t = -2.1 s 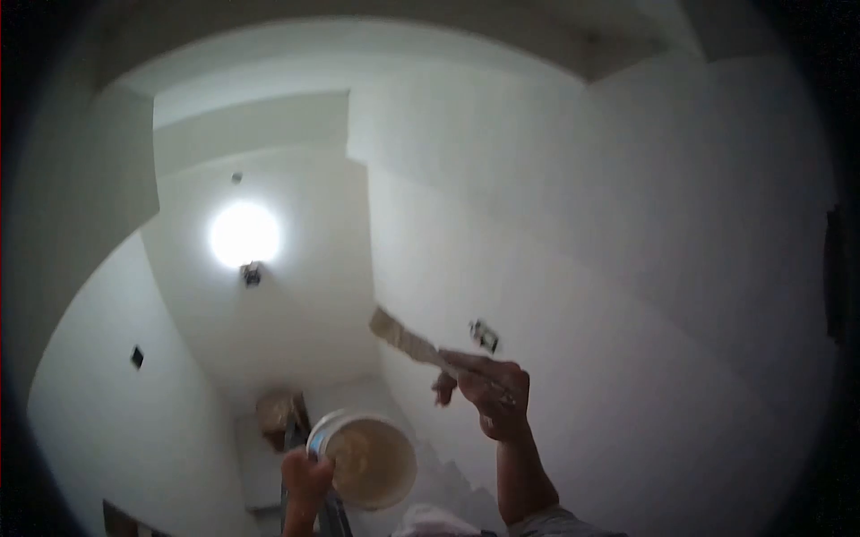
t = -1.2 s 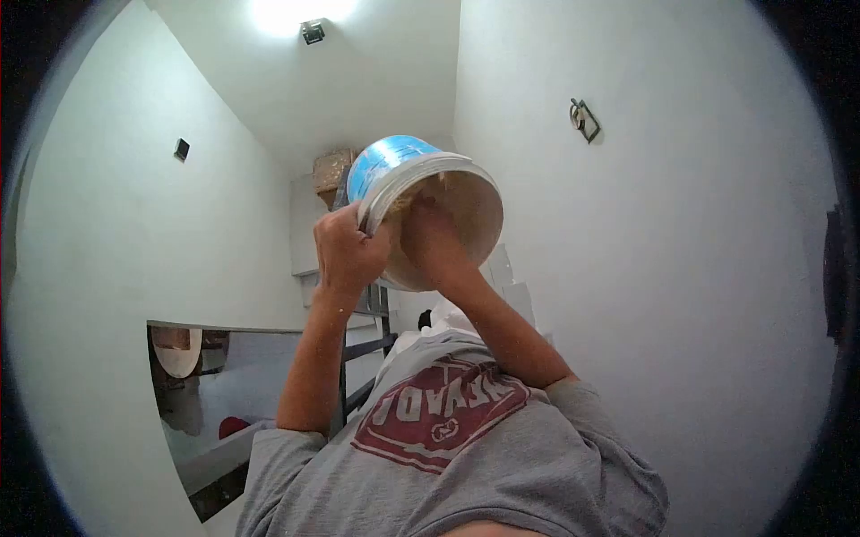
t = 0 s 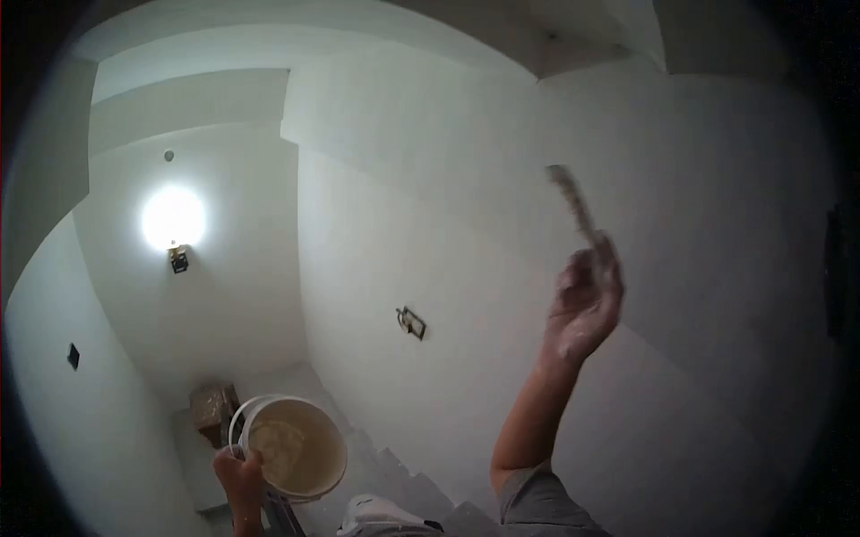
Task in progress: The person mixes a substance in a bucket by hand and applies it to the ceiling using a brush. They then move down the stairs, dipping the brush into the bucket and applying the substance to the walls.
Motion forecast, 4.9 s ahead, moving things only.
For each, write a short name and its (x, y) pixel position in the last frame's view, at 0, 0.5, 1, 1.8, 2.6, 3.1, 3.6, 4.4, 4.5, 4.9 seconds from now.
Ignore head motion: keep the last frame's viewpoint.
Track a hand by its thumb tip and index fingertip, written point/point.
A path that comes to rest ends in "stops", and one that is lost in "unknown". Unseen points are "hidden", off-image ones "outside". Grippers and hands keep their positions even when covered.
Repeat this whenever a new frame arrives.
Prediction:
white plastic paint bucket with blue label: (292, 448) (313, 460) (312, 462) (309, 459) (325, 462) (325, 461) (320, 455) (331, 457) (331, 457) (332, 447)
paint-covered brush: (583, 222) (660, 106) (645, 100) (688, 131) (664, 102) (672, 105) (680, 128) (623, 81) (608, 83) (669, 110)
left hand: (259, 457)/(253, 465) (275, 465)/(271, 473) (274, 465)/(267, 474) (278, 462)/(270, 471) (290, 467)/(284, 480) (285, 467)/(281, 481) (282, 463)/(277, 469) (297, 462)/(292, 474) (299, 461)/(292, 473) (294, 454)/(289, 465)
right hand: (624, 266)/(605, 238) (680, 127)/(664, 114) (667, 116)/(649, 103) (696, 152)/(682, 136) (662, 130)/(662, 102) (663, 132)/(666, 109) (671, 153)/(675, 127) (610, 94)/(629, 77) (602, 108)/(626, 89) (666, 117)/(659, 101)

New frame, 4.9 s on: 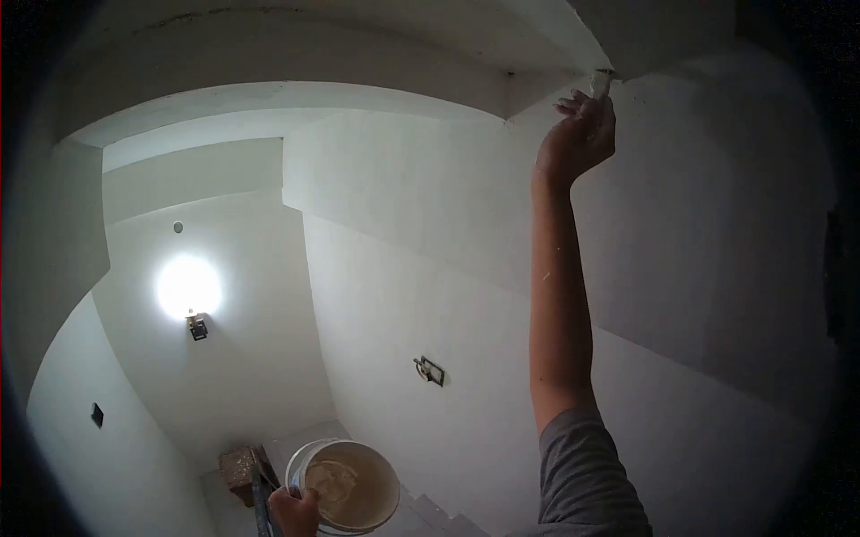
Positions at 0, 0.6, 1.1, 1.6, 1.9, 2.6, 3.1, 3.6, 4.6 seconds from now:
white plastic paint bucket with blue label: (345, 486) (304, 489) (301, 494) (309, 486) (319, 482) (332, 485) (332, 487) (323, 493) (312, 483)
paint-covered brush: (598, 93) (328, 460) (309, 493) (299, 507) (309, 489) (320, 492) (323, 495) (316, 503) (386, 425)
left hand: (308, 494)/(303, 504) (274, 494)/(269, 501) (274, 498)/(266, 500) (281, 498)/(274, 497) (290, 498)/(282, 495) (293, 499)/(289, 498) (301, 501)/(294, 493) (289, 500)/(279, 499) (276, 480)/(272, 497)
right hand: (595, 100)/(589, 87) (357, 467)/(347, 448) (309, 497)/(313, 496) (301, 514)/(299, 507) (298, 497)/(291, 489) (316, 493)/(315, 488) (313, 503)/(309, 495) (313, 506)/(305, 495) (427, 428)/(405, 421)

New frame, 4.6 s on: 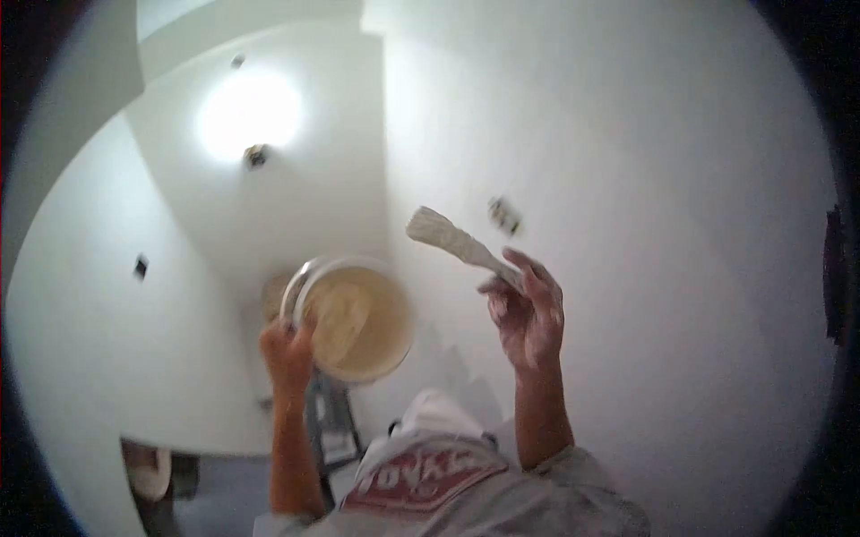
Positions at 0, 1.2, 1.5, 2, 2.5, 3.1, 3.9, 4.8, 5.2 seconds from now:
white plastic paint bucket with blue label: (353, 320) (368, 335) (367, 334) (371, 336) (365, 334) (369, 335) (364, 335) (370, 334) (374, 333)
left hand: (310, 313)/(302, 335) (334, 328)/(315, 336) (335, 326)/(315, 335) (338, 328)/(319, 337) (333, 326)/(312, 337) (340, 328)/(320, 334) (332, 325)/(314, 331) (340, 328)/(320, 336) (341, 326)/(323, 334)

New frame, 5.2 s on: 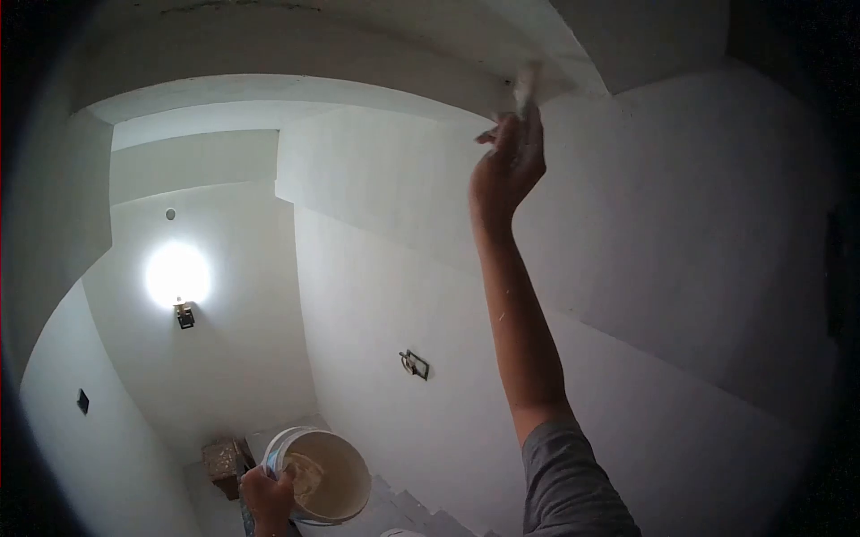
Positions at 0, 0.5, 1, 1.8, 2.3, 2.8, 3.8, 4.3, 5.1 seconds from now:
white plastic paint bucket with blue label: (318, 475) (313, 479) (308, 481) (311, 480) (311, 480) (327, 477) (301, 467) (313, 470) (314, 478)
paint-covered brush: (524, 98) (500, 87) (511, 96) (425, 83) (320, 477) hidden (321, 485) (474, 181) (487, 92)
left hand: (290, 471)/(276, 479) (285, 476)/(270, 485) (280, 476)/(265, 489) (281, 475)/(268, 487) (283, 478)/(271, 486) (306, 481)/(296, 487) (273, 482)/(273, 494) (287, 476)/(284, 486) (293, 479)/(283, 485)
right hand: (504, 117)/(514, 93) (478, 108)/(491, 80) (500, 109)/(500, 95) (431, 122)/(434, 95) (332, 490)/(325, 484) (332, 503)/(327, 498) (361, 509)/(352, 502) (497, 218)/(485, 199) (499, 108)/(492, 98)

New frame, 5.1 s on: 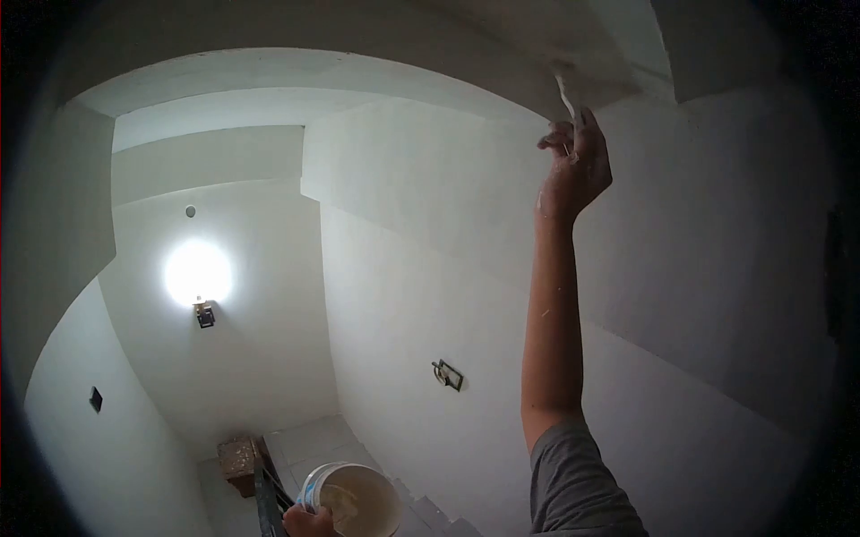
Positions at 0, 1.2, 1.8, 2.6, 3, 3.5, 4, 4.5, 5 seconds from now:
paint-covered brush: (568, 101) (586, 109) (573, 115) (573, 96) (579, 92) (582, 95) (565, 79) (513, 42) (452, 3)
right hand: (583, 121)/(572, 107) (594, 122)/(588, 110) (579, 133)/(574, 124) (583, 98)/(572, 101) (592, 96)/(580, 97) (578, 92)/(578, 93) (574, 81)/(574, 93) (558, 65)/(545, 54) (490, 14)/(487, 15)

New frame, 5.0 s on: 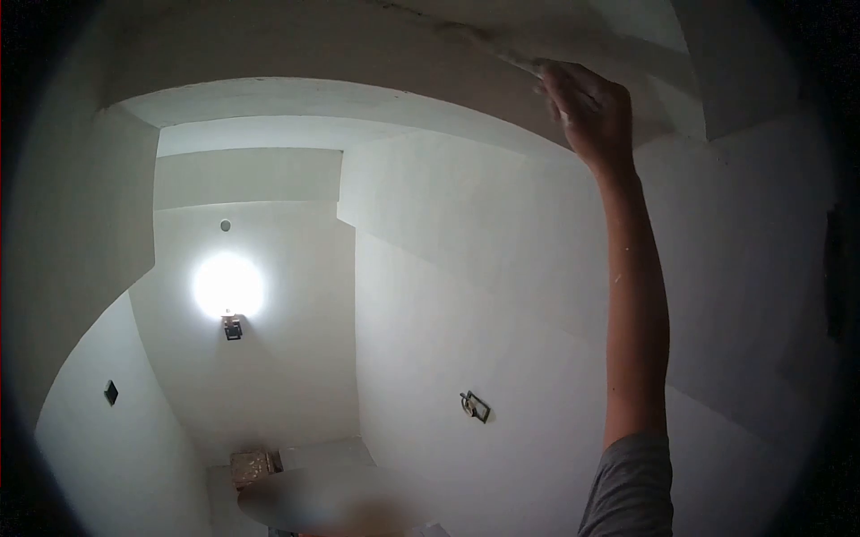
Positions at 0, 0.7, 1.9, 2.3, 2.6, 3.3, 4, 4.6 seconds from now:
white plastic paint bucket with blue label: (365, 520) (364, 520) (371, 515) (359, 516) (361, 523) (355, 519) (368, 528) (316, 522)
paint-covered brush: (511, 58) (619, 139) (422, 33) (390, 52) outside (329, 38) (529, 266) (338, 518)
left hand: (339, 530)/(330, 535) (331, 529)/(325, 532) (343, 532)/outside (333, 533)/outside (342, 535)/outside outside/(330, 534) (335, 536)/outside (298, 528)/(289, 536)
right hand: (546, 73)/(542, 71) (628, 126)/(622, 140) (427, 75)/(431, 27) (413, 99)/(420, 55) (330, 6)/outside (366, 97)/(359, 37) (564, 329)/(545, 314) (346, 513)/(347, 514)

